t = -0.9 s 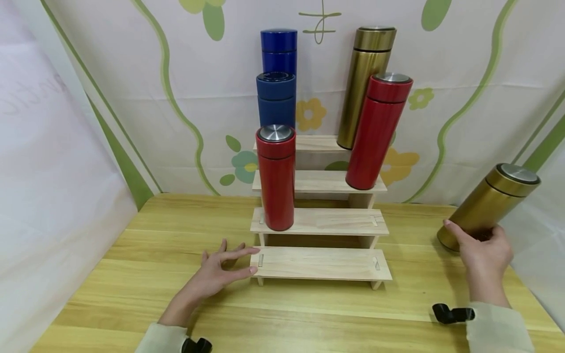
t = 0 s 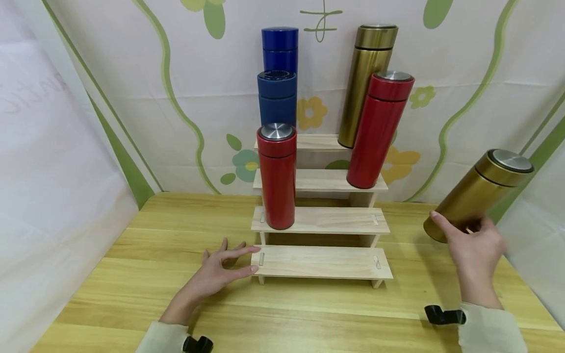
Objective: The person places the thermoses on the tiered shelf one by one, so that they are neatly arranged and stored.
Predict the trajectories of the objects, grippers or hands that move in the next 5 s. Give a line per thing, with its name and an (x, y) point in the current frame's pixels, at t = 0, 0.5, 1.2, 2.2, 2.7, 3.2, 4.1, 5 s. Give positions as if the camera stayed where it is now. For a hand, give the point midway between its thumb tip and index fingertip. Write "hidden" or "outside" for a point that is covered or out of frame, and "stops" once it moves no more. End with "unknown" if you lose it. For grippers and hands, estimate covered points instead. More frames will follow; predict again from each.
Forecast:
gold thermos: (478, 196) (470, 189) (452, 183) (406, 177) (392, 178) (389, 178) (385, 177) hidden
right hand: (451, 214) (443, 210) (426, 209) (383, 202) (371, 202) stops

